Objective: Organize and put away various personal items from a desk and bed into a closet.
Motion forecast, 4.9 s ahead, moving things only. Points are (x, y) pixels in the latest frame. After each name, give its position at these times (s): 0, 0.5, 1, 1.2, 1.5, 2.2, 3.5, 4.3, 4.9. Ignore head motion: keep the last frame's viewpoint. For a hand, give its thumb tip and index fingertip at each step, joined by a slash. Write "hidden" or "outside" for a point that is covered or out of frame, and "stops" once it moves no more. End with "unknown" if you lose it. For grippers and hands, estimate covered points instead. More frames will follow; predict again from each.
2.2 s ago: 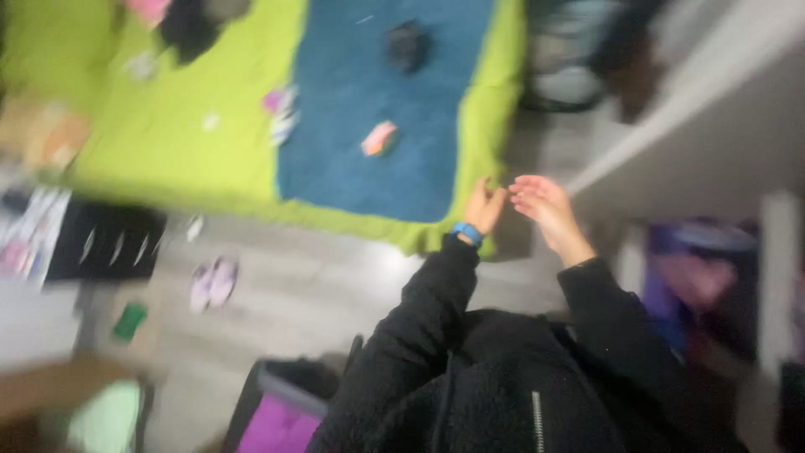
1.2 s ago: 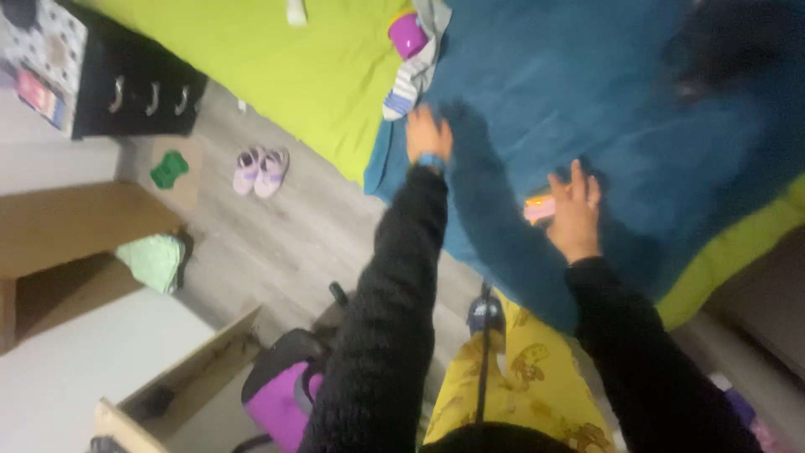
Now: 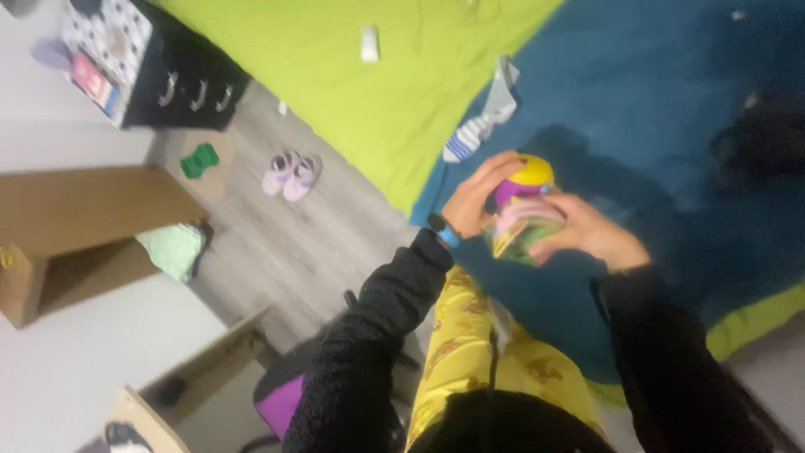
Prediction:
pink and yellow item in clear packaging: (525, 229) (469, 181) (511, 212) (550, 254) (625, 444) outside outside outside outside
purple jar with yellow lid: (525, 182) (471, 115) (543, 151) (612, 203) outside outside outside outside outside
small bottle with white cap: (370, 44) (371, 50) (465, 109) (561, 166) (730, 388) outside outside outside outside
left hand: (518, 212)/(520, 162) (390, 77)/(374, 56) (448, 110)/(452, 101) (549, 182)/(559, 151) (680, 386)/(698, 371) outside outside outside outside
right hand: (531, 255)/(514, 211) (469, 202)/(465, 162) (505, 233)/(514, 189) (540, 282)/(559, 226) outside/(652, 430) outside outside outside outside

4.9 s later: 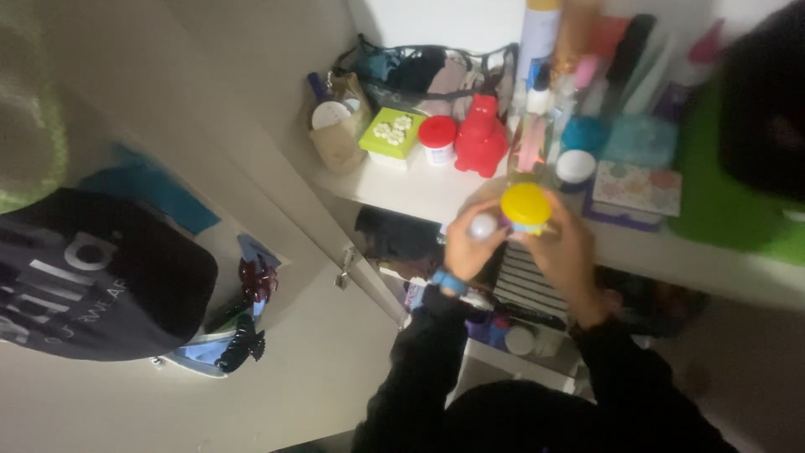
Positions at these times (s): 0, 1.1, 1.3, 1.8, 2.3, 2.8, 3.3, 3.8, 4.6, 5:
purple jar with yellow lid: (526, 209) (539, 205) (533, 206) (576, 161) (574, 169) stops
small bottle with white cap: (483, 228) (511, 230) (508, 231) (563, 191) (485, 198) (519, 190) (527, 186) (527, 186) (527, 186) hidden
small blue jar with white lid: (575, 170) (573, 196) (580, 230) (583, 236) (564, 206) (567, 212) stops
left hand: (507, 232)/(497, 198) (516, 228)/(520, 195) (515, 231)/(519, 198) (559, 202)/(563, 161) (503, 203)/(484, 183) (520, 206)/(512, 187) (502, 222)/(498, 204) (475, 294)/(479, 287) (502, 418)/(508, 404) outside
right hand: (517, 236)/(540, 193) (554, 214)/(566, 177) (562, 245)/(579, 211) (567, 260)/(591, 223) (547, 229)/(560, 203) (518, 254)/(517, 237) (537, 254)/(542, 231) (505, 304)/(506, 291) (535, 437)/(531, 416) outside

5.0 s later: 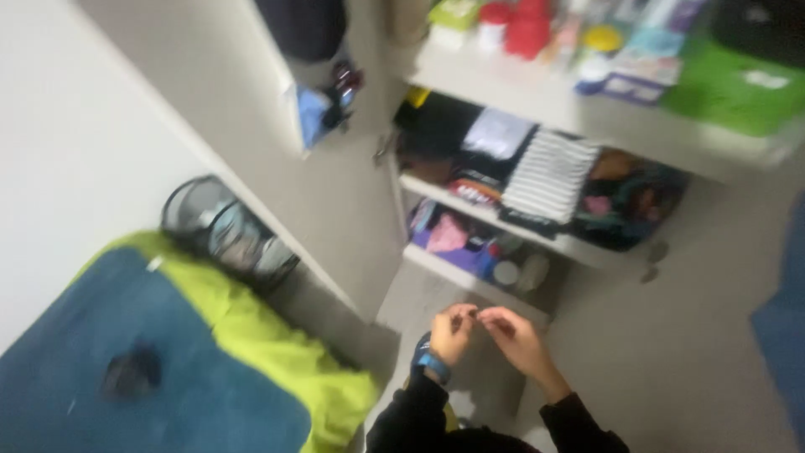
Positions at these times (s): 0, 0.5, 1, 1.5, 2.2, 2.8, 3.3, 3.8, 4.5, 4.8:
gray striped sock: hidden outside outside outside (111, 441) (395, 428) outside outside outside hidden
left hand: (470, 316)/(477, 310) (374, 365)/(378, 353) outside outside outside (376, 435)/(380, 435) outside outside outside outside
right hand: (488, 323)/(482, 315) (394, 379)/(387, 371) (252, 449)/(244, 445) outside outside/(47, 429) (405, 440)/(405, 413) outside outside outside outside

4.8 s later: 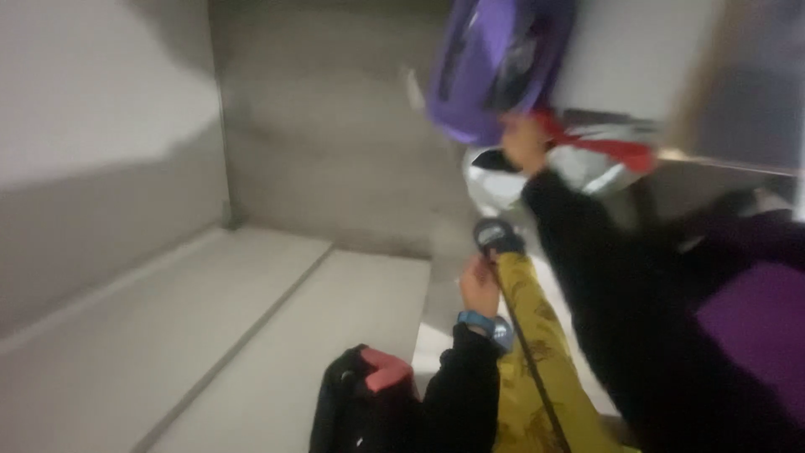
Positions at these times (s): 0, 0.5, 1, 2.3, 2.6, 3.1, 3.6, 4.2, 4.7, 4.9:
purple swing bin lid: (484, 57) (500, 109) (500, 109) (500, 109) (500, 109) (500, 109) (500, 109) hidden hidden hidden
left hand: (493, 263)/(498, 254) (531, 350)/(533, 341) outside outside outside outside outside outside outside outside
right hand: (508, 123)/(508, 113) (539, 333)/(529, 320) outside outside outside outside outside outside outside outside

